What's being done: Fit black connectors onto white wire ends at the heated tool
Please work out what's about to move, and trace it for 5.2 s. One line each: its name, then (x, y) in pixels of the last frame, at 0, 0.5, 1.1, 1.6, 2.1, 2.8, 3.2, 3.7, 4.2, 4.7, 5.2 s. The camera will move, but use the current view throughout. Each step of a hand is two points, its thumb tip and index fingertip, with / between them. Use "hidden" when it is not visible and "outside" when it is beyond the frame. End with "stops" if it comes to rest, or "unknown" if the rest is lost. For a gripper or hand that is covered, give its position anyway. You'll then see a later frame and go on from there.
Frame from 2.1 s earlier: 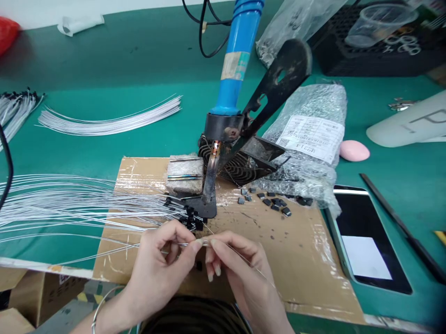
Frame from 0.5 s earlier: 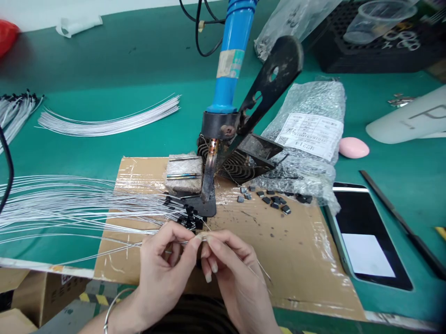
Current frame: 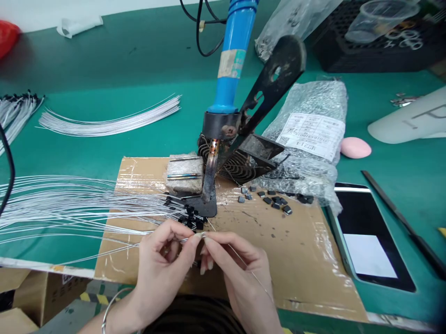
thin silver solder wire: (242, 259) (244, 259) (244, 255) (244, 256) (242, 260) (282, 265) (286, 267) (299, 255) (269, 255) (254, 257) (253, 257)
small bunch of white wires: (125, 230) (126, 229) (126, 227) (126, 228) (126, 229) (122, 231) (122, 230) (123, 229) (124, 226) (125, 223) (128, 219)
small black connector: hidden hidden hidden hidden hidden (246, 208) (248, 212) (249, 211) (222, 229) (210, 230) (210, 230)
left hand: (195, 232)/(193, 247) (197, 234)/(195, 250) (195, 240)/(197, 252) (195, 237)/(198, 249) (196, 233)/(198, 244) (190, 231)/(193, 235) (193, 234)/(196, 240) (193, 231)/(197, 241) (193, 227)/(193, 238) (198, 227)/(199, 236) (200, 228)/(201, 237)
right hand: (207, 241)/(202, 243) (209, 241)/(205, 251) (210, 240)/(212, 256) (213, 239)/(209, 249) (213, 235)/(205, 238) (249, 205)/(246, 209) (255, 213)/(248, 212) (253, 210)/(250, 213) (222, 220)/(221, 224) (210, 222)/(207, 227) (210, 223)/(205, 224)

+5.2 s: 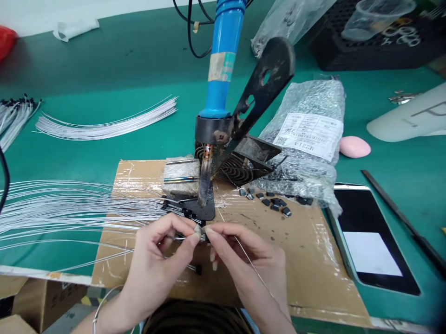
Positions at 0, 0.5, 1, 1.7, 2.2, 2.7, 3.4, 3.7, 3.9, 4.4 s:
thin silver solder wire: (251, 263) (252, 264) (238, 255) (242, 258) (244, 249) stops
small bunch of white wires: (123, 225) (124, 225) (123, 221) (124, 210) (124, 206) (124, 206) (122, 207) stops
small black connector: (206, 236) (207, 236) (207, 227) (205, 213) (202, 210) stops
left hand: (197, 233)/(197, 243) (197, 233)/(198, 243) (195, 224)/(196, 232) (196, 213)/(196, 220) (196, 209)/(195, 215) stops
right hand: (206, 228)/(202, 229) (208, 227)/(206, 234) (237, 233)/(226, 216) (224, 229)/(230, 253) (225, 223)/(231, 249) (226, 223)/(231, 248) stops

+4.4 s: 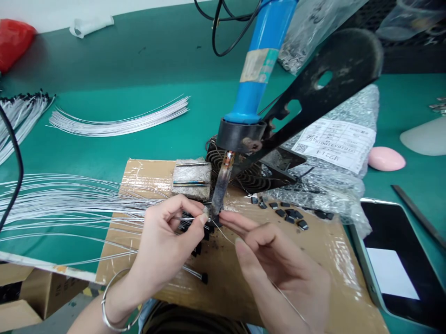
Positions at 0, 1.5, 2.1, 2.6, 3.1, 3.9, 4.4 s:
right hand: (236, 233)/(243, 260) (234, 233)/(240, 259) (232, 234)/(237, 258) (231, 235)/(238, 259) (230, 234)/(235, 257) stops

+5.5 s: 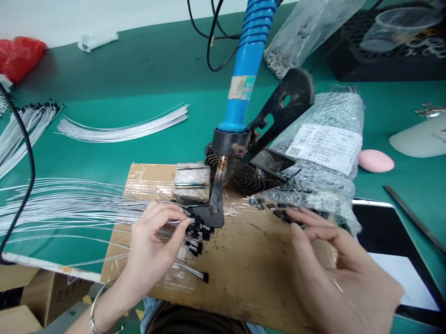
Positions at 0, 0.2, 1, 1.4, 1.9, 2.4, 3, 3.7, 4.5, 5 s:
thin silver solder wire: (334, 281) (338, 289) (339, 281) (336, 278) (338, 280) (308, 299) (258, 332) (243, 312) (255, 292) (258, 293)
small bunch of white wires: (120, 210) (101, 205) hidden hidden hidden hidden hidden hidden hidden hidden
small black connector: (196, 220) (176, 206) hidden hidden hidden hidden hidden hidden hidden hidden
small bunch of white wires: hidden hidden (136, 129) (128, 128) (119, 128) (85, 227) (119, 249) (115, 242) (132, 234) (132, 237)
left hand: (186, 218)/(190, 225) (164, 204)/(170, 205) (147, 131)/(143, 124) (130, 124)/(129, 122) (124, 124)/(123, 131) (75, 222)/(67, 233) (128, 247)/(120, 258) (186, 278)/(199, 266) (203, 251)/(204, 265) (206, 253)/(204, 264)
right hand: (289, 226)/(295, 241) (297, 230)/(303, 247) (294, 228)/(306, 242) (292, 228)/(305, 240) (292, 230)/(304, 239) (310, 269)/(286, 272) (209, 287)/(216, 312) (211, 275)/(213, 299) (216, 257)/(214, 271) (223, 256)/(212, 262)

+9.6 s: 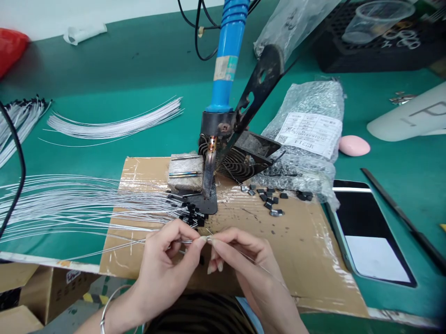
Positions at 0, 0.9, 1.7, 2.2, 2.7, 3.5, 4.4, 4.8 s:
thin silver solder wire: (249, 259) hidden (330, 274) (278, 260) (251, 254) (261, 264) (243, 247) (243, 238)
small bunch of white wires: (129, 227) (129, 231) (128, 227) (128, 226) (130, 220) (132, 215) (132, 202) (134, 197)
small black connector: hidden hidden (275, 219) (230, 233) (210, 230) (211, 228) (206, 207) (206, 202)
left hand: (199, 237)/(197, 253) (193, 228)/(194, 234) (193, 229)/(198, 235) (195, 228)/(198, 235) (201, 231)/(203, 240) (201, 224)/(200, 233) (200, 206)/(199, 214) (199, 201)/(200, 207)
right hand: (212, 239)/(210, 250) (296, 218)/(272, 214) (280, 220)/(278, 218) (231, 224)/(231, 229) (210, 223)/(210, 231) (244, 223)/(219, 210) (226, 222)/(232, 244) (225, 214)/(230, 235)

